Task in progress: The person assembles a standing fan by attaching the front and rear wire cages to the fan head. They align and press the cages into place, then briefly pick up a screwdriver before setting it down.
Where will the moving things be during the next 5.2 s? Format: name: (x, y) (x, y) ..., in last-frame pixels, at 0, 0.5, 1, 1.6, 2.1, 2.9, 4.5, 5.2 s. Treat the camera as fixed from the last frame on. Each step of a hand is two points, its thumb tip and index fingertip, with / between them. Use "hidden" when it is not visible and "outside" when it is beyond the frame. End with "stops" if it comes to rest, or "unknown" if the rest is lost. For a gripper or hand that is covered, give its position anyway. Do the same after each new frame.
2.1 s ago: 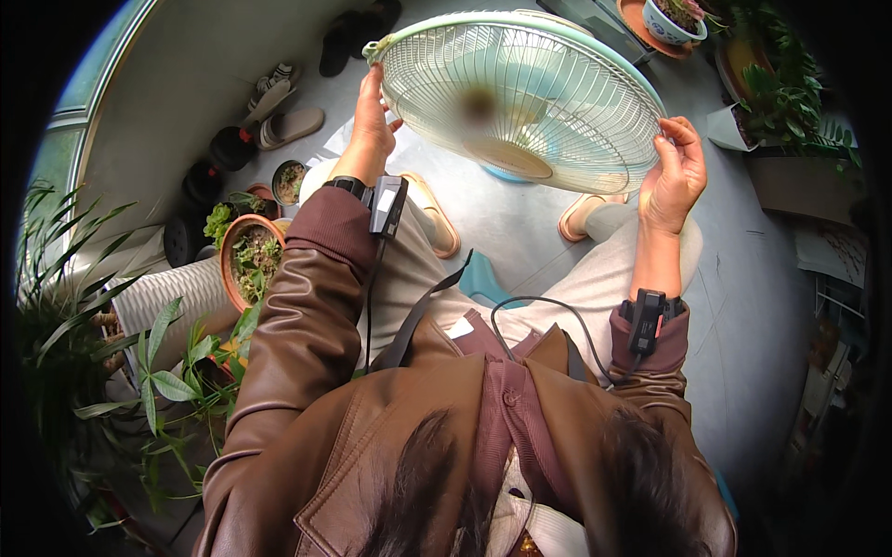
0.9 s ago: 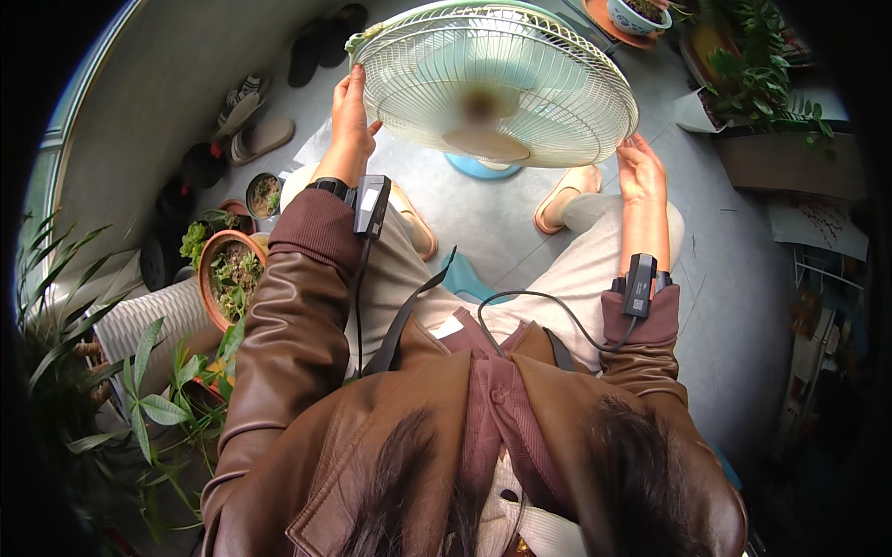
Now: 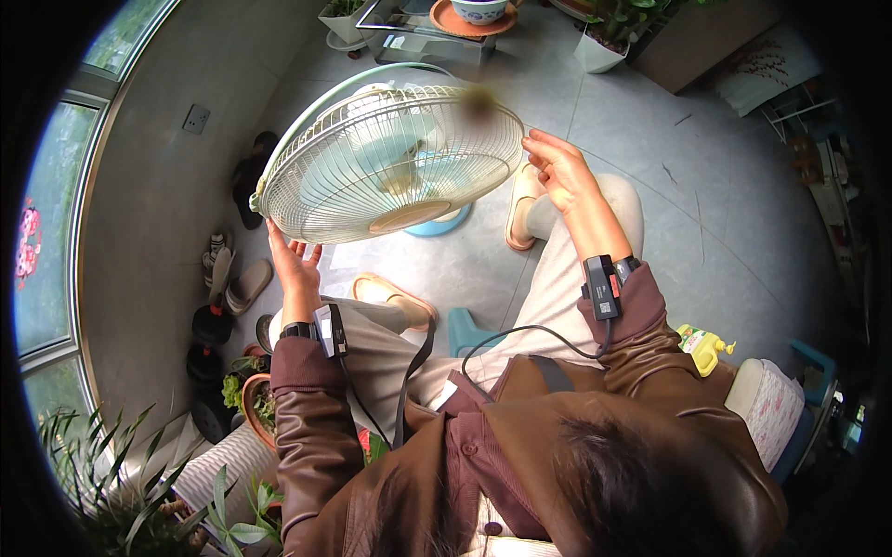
white wire front fan cage: (394, 170) (397, 167) (401, 167) (400, 163) (400, 171) (440, 201) (449, 259) (451, 262)
light teal plastic rim ring: (379, 136) (374, 129) (376, 138) (370, 142) (373, 142) (350, 162) (352, 175) (376, 159)
left hand: (268, 223)/(278, 220) (268, 223)/(278, 219) (266, 224)/(281, 223) (263, 221)/(281, 219) (264, 224)/(284, 224) (250, 218)/(265, 218) (228, 237)/(236, 252) (252, 222)/(262, 236)
right hand: (525, 139)/(528, 133) (530, 136)/(522, 125) (527, 135)/(522, 128) (526, 135)/(523, 131) (525, 138)/(522, 133) (521, 145)/(520, 140) (522, 246)/(522, 241) (533, 228)/(530, 219)

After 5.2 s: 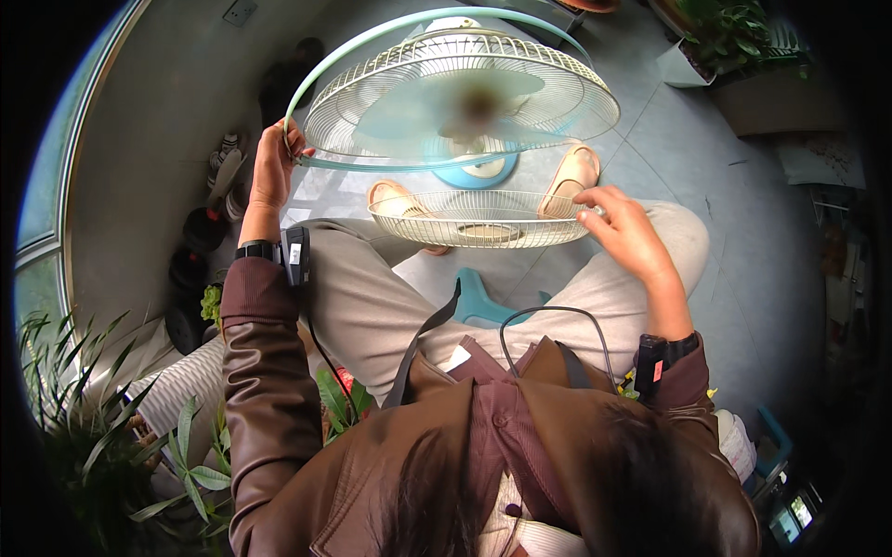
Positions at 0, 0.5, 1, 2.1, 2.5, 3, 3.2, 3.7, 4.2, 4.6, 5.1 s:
light teal plastic rim ring: (440, 89) (443, 90) (452, 92) (468, 99) (469, 102) (464, 101) (466, 101) (468, 101) (468, 99) (469, 100) (470, 108)
left hand: (280, 123)/(288, 141) (281, 118)/(290, 135) (297, 127)/(305, 120) (310, 142)/(321, 129) (314, 146)/(325, 133) (325, 145)/(333, 136) (329, 149)/(334, 137) (337, 156)/(342, 145) stops
right hand: (590, 213)/(587, 202) (612, 122)/(608, 92) (600, 129)/(594, 122) (627, 130)/(620, 124) (623, 134)/(616, 130) (611, 132)/(605, 131) stops

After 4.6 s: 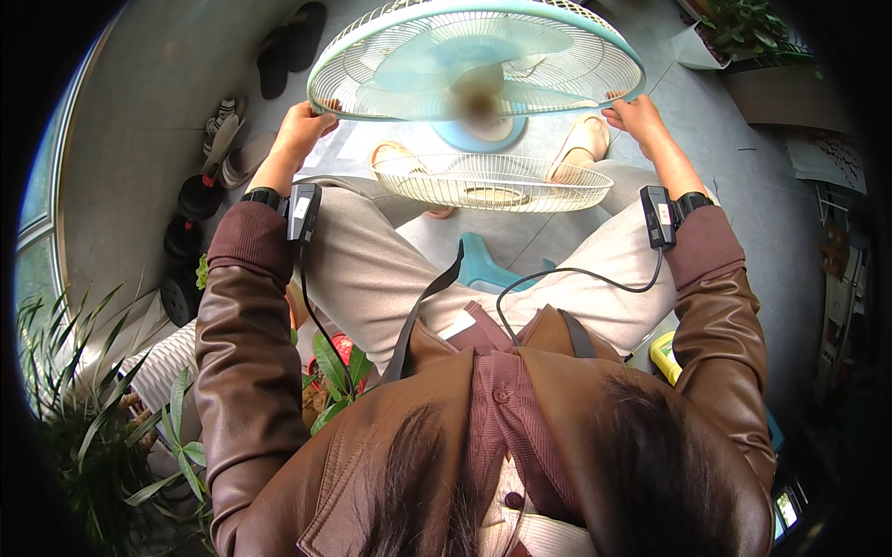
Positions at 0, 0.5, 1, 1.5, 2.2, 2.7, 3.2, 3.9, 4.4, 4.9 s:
light teal plastic rim ring: (477, 61) (477, 69) (476, 67) (474, 66) (482, 65) (502, 66) (487, 59) stops
left hand: (335, 114)/(341, 106) (336, 117)/(340, 104) (333, 115)/(334, 104) (318, 106)/(317, 96) (322, 69)/(317, 64) (392, 25)/outside (464, 3)/outside outside outside outside
right hand: (614, 101)/(606, 99) (616, 100)/(609, 100) (614, 97)/(610, 100) (617, 89)/(618, 94) (615, 86)/(621, 89) (611, 84)/(618, 88) (615, 93)/(617, 94) (624, 84)/(627, 88) (633, 76)/(636, 80) (630, 72)/(633, 78)

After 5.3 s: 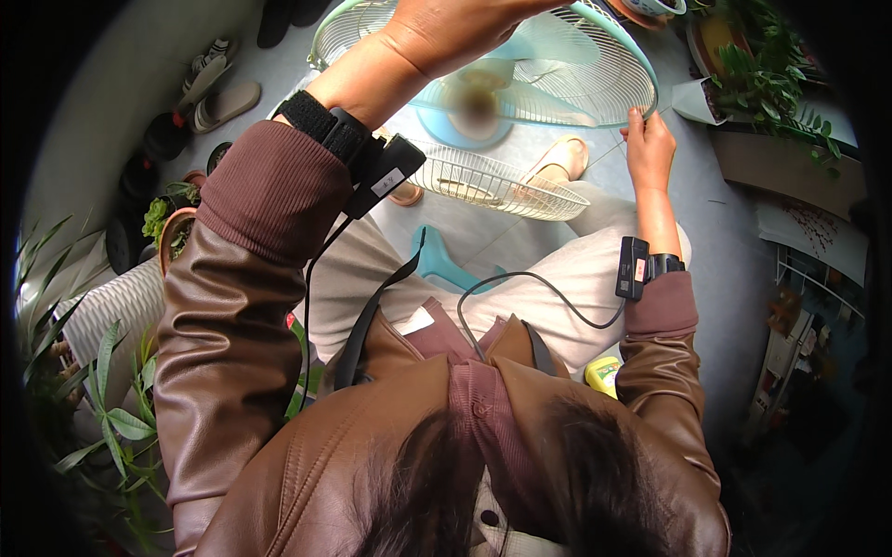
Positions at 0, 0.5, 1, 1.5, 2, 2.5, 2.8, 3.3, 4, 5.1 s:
white wire front fan cage: (491, 182) (491, 182) (501, 179) (529, 180) (515, 174) (510, 132) (508, 112) (497, 97) (518, 103) (529, 103)
light teal plastic rim ring: (488, 58) (506, 52) (532, 53) (534, 55) (532, 69) (525, 78) (516, 78) (503, 75) (540, 74) (551, 79)
left hand: (532, 10)/outside (525, 6)/outside outside (543, 1)/(561, 0) (540, 24)/(557, 23) (530, 27)/(550, 26) (517, 33)/(533, 27) (512, 49)/(530, 28) (517, 58)/(548, 37) (508, 44)/(535, 38)
right hand: (631, 111)/(632, 113) (553, 205)/(564, 183) (531, 234)/(556, 218) (575, 257)/(607, 240) (568, 245)/(597, 230) (575, 175)/(602, 163) (569, 148)/(596, 129) (561, 125)/(591, 112) (578, 110)/(597, 116) (583, 88)/(596, 106)

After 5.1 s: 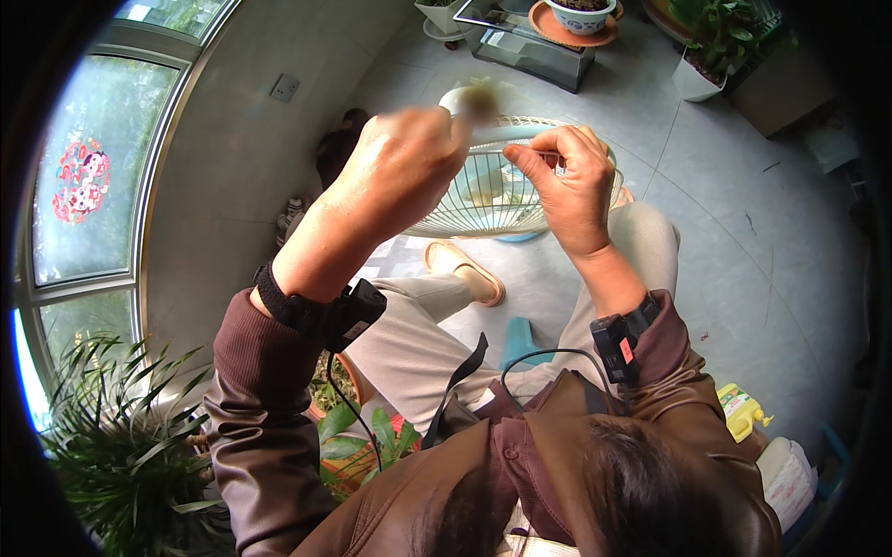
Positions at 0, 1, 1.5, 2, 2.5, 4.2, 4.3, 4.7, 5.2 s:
white wire front fan cage: (481, 192) (490, 199) (480, 184) (483, 188) (482, 186) (500, 177) stops
light teal plastic rim ring: (477, 164) (488, 178) (493, 168) (502, 173) (500, 168) (488, 161) stops
left hand: (429, 158)/(439, 141) (403, 149)/(420, 126) (405, 141)/(422, 114) (418, 142)/(430, 125) (436, 145)/(430, 130) (359, 212)/(383, 199) (359, 212)/(385, 198) (357, 205)/(385, 190) (361, 201)/(388, 186)
right hand: (506, 153)/(534, 158) (592, 222)/(574, 229) (568, 211)/(548, 213) (568, 212)/(531, 206) (557, 212)/(527, 214) (557, 198)/(534, 200) (557, 199)/(536, 202) (595, 184)/(583, 182) (613, 158)/(588, 152)

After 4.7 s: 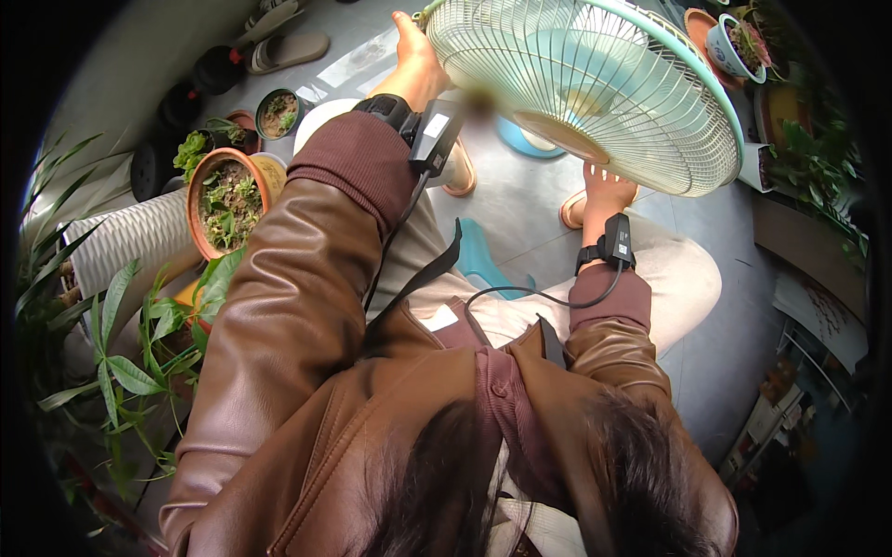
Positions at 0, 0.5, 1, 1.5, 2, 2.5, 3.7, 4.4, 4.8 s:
white wire front fan cage: (578, 93) (589, 100) (585, 89) (588, 90) (577, 82) (581, 84) (591, 83) (572, 92) (552, 130)
light teal plastic rim ring: (585, 74) (595, 78) (587, 67) (591, 65) (595, 55) (593, 57) (593, 58) (594, 56) (608, 68)
left hand: (408, 11)/(445, 18) (416, 9)/(453, 15) (417, 11)/(452, 16) (425, 20)/(448, 25) (424, 10)/(439, 19) (426, 10)/(452, 18) (420, 7)/(436, 16) (406, 14)/(434, 20) (408, 28)/(423, 28)
right hand: (639, 166)/(624, 153) (685, 171)/(658, 142) (662, 165)/(640, 151) (658, 164)/(633, 149) (648, 165)/(623, 151) (678, 173)/(654, 148) (676, 166)/(653, 150) (670, 179)/(653, 161) (667, 191)/(655, 169)

